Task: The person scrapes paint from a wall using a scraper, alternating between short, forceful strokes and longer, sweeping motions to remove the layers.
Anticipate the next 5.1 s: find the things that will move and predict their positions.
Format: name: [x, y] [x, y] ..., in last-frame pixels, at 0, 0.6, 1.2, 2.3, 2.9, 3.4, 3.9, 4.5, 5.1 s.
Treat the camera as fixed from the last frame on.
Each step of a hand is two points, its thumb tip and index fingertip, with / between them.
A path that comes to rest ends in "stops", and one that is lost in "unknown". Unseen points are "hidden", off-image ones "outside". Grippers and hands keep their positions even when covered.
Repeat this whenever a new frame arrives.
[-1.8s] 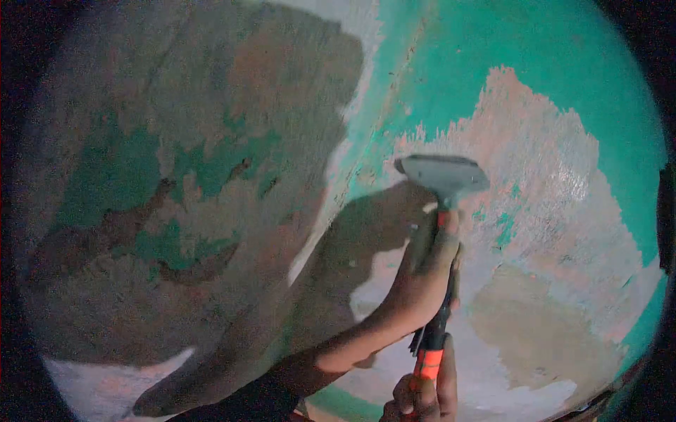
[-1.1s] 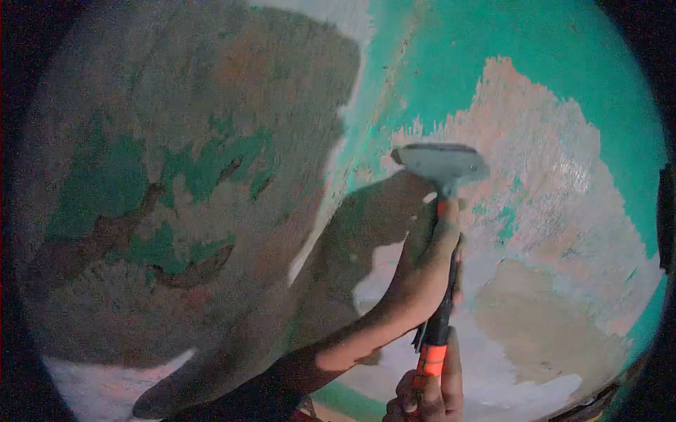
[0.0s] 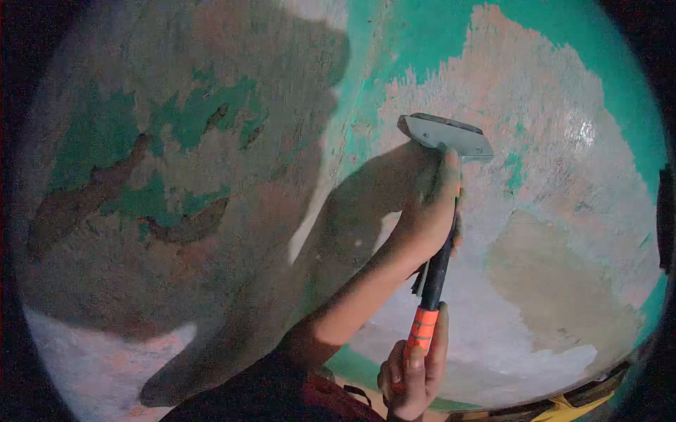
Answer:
paint scraper with orange and black handle: [445, 249] [464, 243] [470, 245] [476, 233] [475, 234] [472, 232] [468, 221] [458, 229] [464, 208]
left hand: [452, 152]/[459, 195] [455, 151]/[473, 202] [457, 143]/[481, 199] [463, 131]/[486, 191] [466, 132]/[487, 185] [454, 135]/[479, 183] [450, 130]/[475, 181] [442, 129]/[470, 177] [437, 104]/[466, 154]
right hand: [420, 348]/[444, 312] [436, 371]/[466, 320] unknown

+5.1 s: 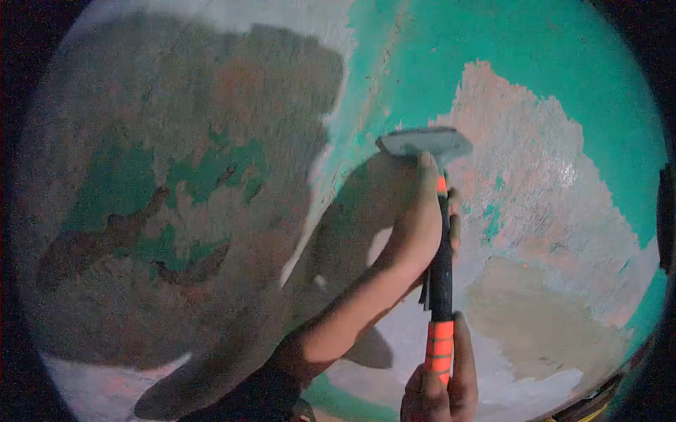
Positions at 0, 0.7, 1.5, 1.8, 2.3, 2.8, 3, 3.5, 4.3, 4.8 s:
paint scraper with orange and black handle: [443, 262] [447, 254] [434, 252] [432, 257] [433, 252] [430, 250] [435, 236] [433, 235] [423, 238] [419, 241]
left hand: [423, 164]/[446, 209] [419, 145]/[449, 186] [416, 142]/[446, 203] [409, 142]/[445, 194] [412, 140]/[440, 179] [413, 140]/[439, 179] [410, 124]/[437, 161] [409, 122]/[438, 159] [398, 134]/[430, 168] [397, 138]/[434, 187]
right hand: [436, 378]/[456, 320] [457, 381]/[470, 313] [427, 383]/[452, 318] [428, 374]/[452, 310] [420, 375]/[453, 314] [427, 382]/[449, 316] [427, 372]/[446, 312] [431, 362]/[420, 329] [419, 371]/[446, 304] [412, 374]/[438, 308]

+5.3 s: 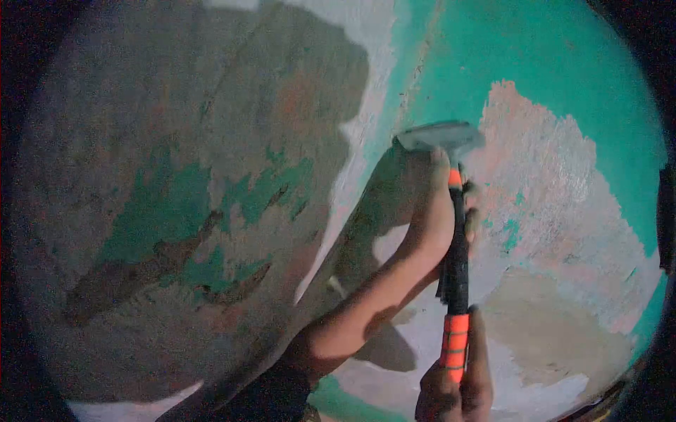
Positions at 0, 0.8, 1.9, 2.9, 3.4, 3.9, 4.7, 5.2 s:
paint scraper with orange and black handle: [458, 256] [456, 266] [458, 278] [438, 292] [419, 288] [429, 290] [432, 274] [435, 280]
left hand: [431, 150]/[464, 188] [434, 155]/[462, 213] [438, 165]/[470, 209] [444, 209]/[445, 237] [427, 217]/[427, 250] [433, 215]/[436, 243] [417, 202]/[436, 228] [423, 205]/[437, 230]
right hand: [451, 386]/[467, 320] [450, 386]/[470, 321] [447, 397]/[469, 337] [421, 379]/[437, 342] [434, 363]/[405, 341] [444, 369]/[435, 334] [445, 374]/[440, 338] [453, 378]/[445, 335]

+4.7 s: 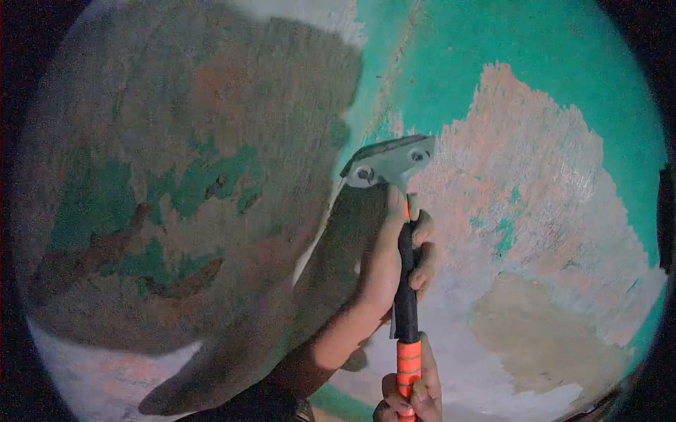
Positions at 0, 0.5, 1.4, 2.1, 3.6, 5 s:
paint scraper with orange and black handle: [408, 279] [409, 287] [410, 290] [408, 290] [403, 294] [411, 278]
left hand: [390, 197]/[414, 227] [397, 201]/[415, 229] [398, 197]/[421, 222] [396, 200]/[415, 226] [408, 191]/[420, 222] [410, 181]/[423, 208]
right hand: [419, 388]/[418, 347] [424, 397]/[421, 346] [433, 394]/[423, 340] [421, 399]/[416, 356] [402, 417]/[411, 357] [412, 413]/[420, 342]

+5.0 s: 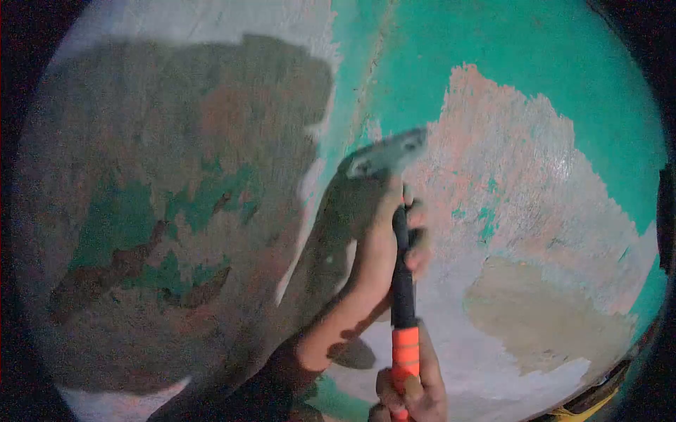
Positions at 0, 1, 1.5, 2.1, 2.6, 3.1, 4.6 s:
paint scraper with orange and black handle: [402, 270] [396, 278] [392, 277] [393, 268] [402, 262] [409, 271] [380, 316]
left hand: [391, 182]/[405, 206] [385, 195]/[398, 216] [383, 191]/[399, 215] [387, 183]/[400, 207] [393, 170]/[406, 195] [403, 176]/[415, 205] [380, 261]/[390, 282]
right hand: [421, 393]/[419, 328] [411, 390]/[411, 340] [409, 390]/[409, 337] unknown

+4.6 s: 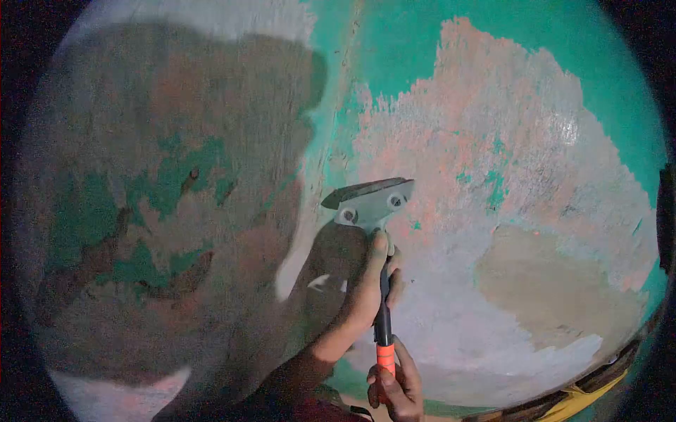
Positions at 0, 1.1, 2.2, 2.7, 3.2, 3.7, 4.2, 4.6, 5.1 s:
paint scraper with orange and black handle: [383, 295] [407, 312] [394, 305] [387, 316] [385, 313] [381, 313] [380, 314] [378, 315] [374, 311]
left hand: [379, 235]/[392, 257] [394, 260]/[406, 278] [376, 262]/[391, 277] [361, 274]/[380, 289] [359, 270]/[378, 287] [358, 271]/[373, 285] [357, 275]/[372, 288] [352, 274]/[373, 288] [346, 273]/[365, 283]
right hand: [388, 375]/[398, 340] [423, 381]/[421, 356] [419, 374]/[413, 355] [413, 377]/[414, 360] [413, 375]/[413, 357] [406, 378]/[411, 358] [402, 371]/[405, 354] [407, 376]/[407, 356] [409, 374]/[411, 354]

